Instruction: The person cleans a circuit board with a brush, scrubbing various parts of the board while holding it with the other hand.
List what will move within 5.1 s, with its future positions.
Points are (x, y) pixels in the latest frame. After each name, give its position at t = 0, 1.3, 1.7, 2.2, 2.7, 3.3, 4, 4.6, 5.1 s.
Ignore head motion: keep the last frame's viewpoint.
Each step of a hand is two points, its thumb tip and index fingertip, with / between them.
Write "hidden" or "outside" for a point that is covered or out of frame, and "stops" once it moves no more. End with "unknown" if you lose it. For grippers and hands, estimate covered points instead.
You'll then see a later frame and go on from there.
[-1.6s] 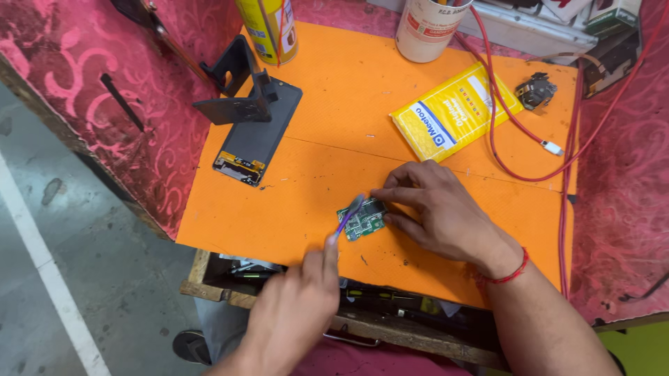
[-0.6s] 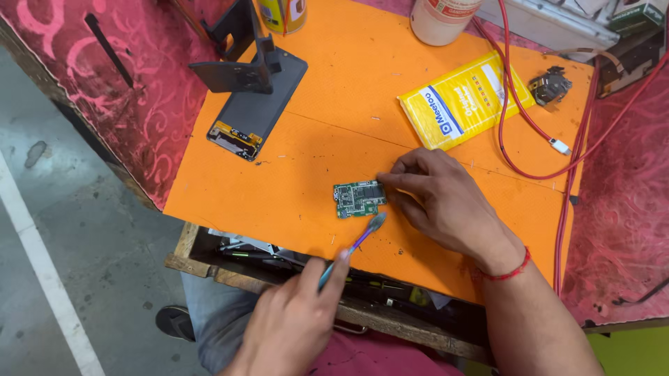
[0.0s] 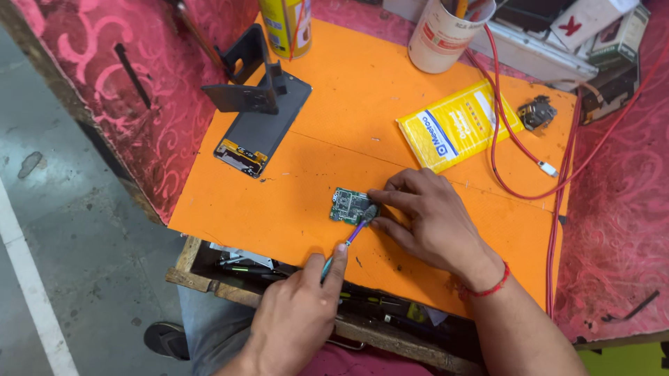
small green circuit board: (352, 207) (355, 209) (363, 215) (363, 216) (367, 218) (361, 212) stops
purple and teal toothbrush: (346, 244) (320, 237) (328, 248) (322, 233) (327, 229) (343, 252) (336, 248) (317, 238) (315, 226)
left hand: (320, 293)/(338, 244) (299, 282)/(316, 234) (308, 285)/(323, 248) (301, 278)/(314, 232) (309, 269)/(319, 235) (322, 294)/(340, 249) (307, 291)/(327, 246) (301, 282)/(312, 240) (298, 270)/(306, 231)
right hand: (376, 226)/(372, 197) (377, 224)/(373, 197) (385, 225)/(379, 199) (386, 227)/(380, 200) (389, 229)/(383, 203) (390, 226)/(384, 200) (386, 226)/(380, 199) stops

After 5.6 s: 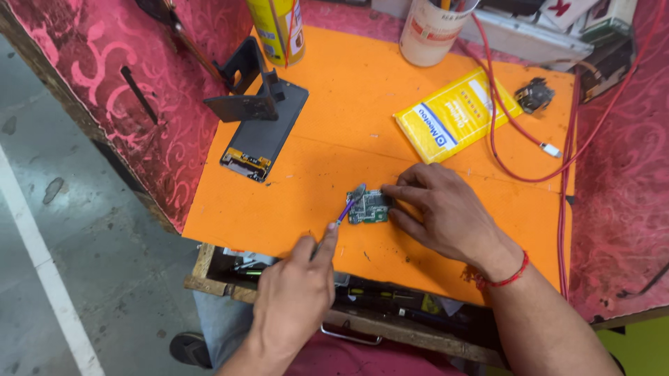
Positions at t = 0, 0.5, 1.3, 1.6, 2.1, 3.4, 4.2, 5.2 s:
small green circuit board: (368, 207) (368, 208) (352, 201) (349, 202) (352, 205) (363, 204) stops
purple and teal toothbrush: (337, 225) (332, 220) (413, 188) (399, 195) (407, 207) (385, 223) (381, 227) (358, 214)
left hand: (324, 265)/(327, 231) (321, 261)/(325, 223) (350, 222)/(340, 184) (356, 222)/(332, 183) (355, 229)/(334, 182) (361, 228)/(343, 189) (354, 235)/(348, 197) (352, 239)/(339, 184)
right hand: (392, 219)/(384, 194) (393, 217)/(384, 190) (413, 210)/(387, 176) (396, 213)/(365, 188) (400, 214)/(371, 191) (395, 245)/(378, 206) (384, 243)/(365, 214) (378, 235)/(358, 202)

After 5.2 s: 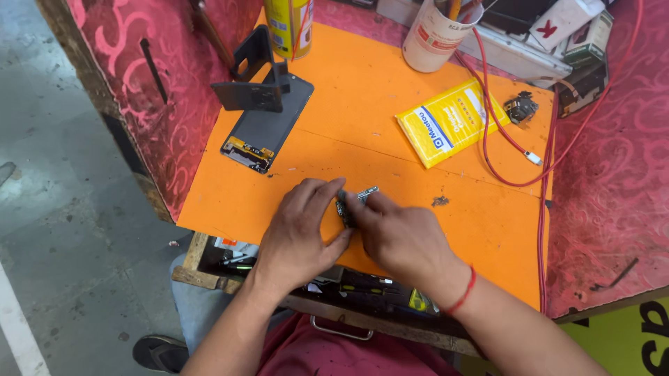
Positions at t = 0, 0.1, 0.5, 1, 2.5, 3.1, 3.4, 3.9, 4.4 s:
purple and teal toothbrush: (352, 211) (362, 224) (379, 202) (383, 203) (383, 228) (440, 230) (428, 241) (391, 225) (394, 236)
left hand: (346, 235)/(337, 181) (346, 229)/(335, 176) (355, 230)/(340, 199) (357, 229)/(343, 200) (355, 243)/(364, 205) (364, 234)/(354, 202) (358, 232)/(364, 190) (360, 236)/(338, 202) (357, 224)/(332, 196)
right hand: (372, 232)/(353, 200) (379, 246)/(358, 213) (392, 230)/(377, 196) (396, 228)/(378, 199) (382, 247)/(370, 221) (466, 256)/(460, 239) (451, 270)/(434, 239) (426, 260)/(402, 226) (424, 267)/(390, 232)

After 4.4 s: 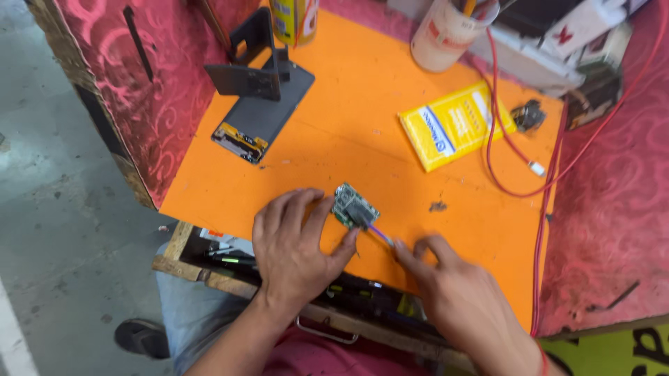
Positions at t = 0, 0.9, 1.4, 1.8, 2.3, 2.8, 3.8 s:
purple and teal toothbrush: (391, 243) (396, 248) (384, 232) (400, 247) (375, 225) (410, 250) (393, 230)
left hand: (354, 229)/(329, 198) (341, 232)/(325, 212) (341, 231)/(329, 213) (340, 231)/(330, 213) (337, 231)/(333, 215) (335, 234)/(327, 214) (366, 361)/(368, 292)
right hand: (420, 277)/(387, 238) (416, 279)/(391, 239) (411, 267)/(393, 233) (413, 281)/(400, 236) (401, 261)/(384, 229) (431, 279)/(408, 238) (414, 270)/(394, 237)

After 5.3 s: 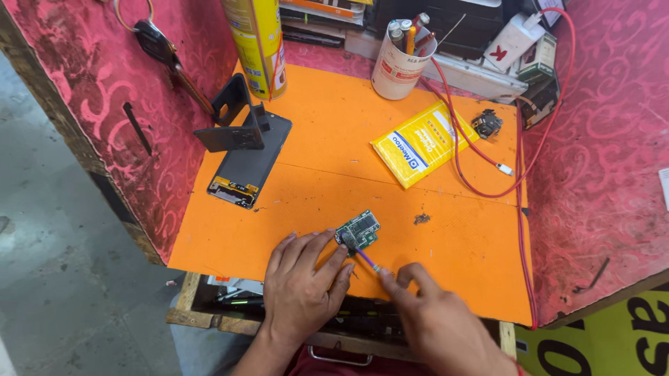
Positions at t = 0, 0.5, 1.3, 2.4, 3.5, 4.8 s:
purple and teal toothbrush: (376, 268) (380, 234) (377, 271) (391, 266) (396, 245) (392, 234)
right hand: (406, 294)/(381, 257) (406, 276)/(389, 243) (410, 299)/(383, 262) (419, 294)/(397, 254) (418, 280)/(400, 250) (419, 280)/(397, 244)

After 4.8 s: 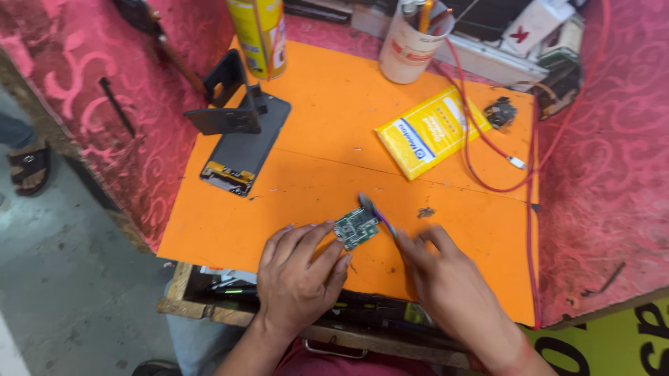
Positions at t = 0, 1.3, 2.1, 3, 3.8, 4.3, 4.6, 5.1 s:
small green circuit board: (355, 227) (361, 227) (357, 221) (355, 221) (350, 222) (364, 212) (363, 216) (342, 233)
purple and teal toothbrush: (393, 230) (395, 244) (394, 254) (398, 254) (385, 237) (405, 229) (407, 230) (374, 252)
left hand: (347, 257)/(339, 241) (350, 259)/(340, 242) (346, 259)/(343, 246) (345, 254)/(341, 244) (346, 258)/(337, 251) (355, 244)/(340, 211) (367, 238)/(341, 216) (349, 256)/(318, 230)
right hand: (419, 278)/(398, 240) (416, 276)/(398, 243) (418, 282)/(401, 255) (413, 283)/(395, 257) (410, 268)/(389, 242) (423, 265)/(405, 237) (425, 261)/(406, 233) (402, 282)/(382, 254)

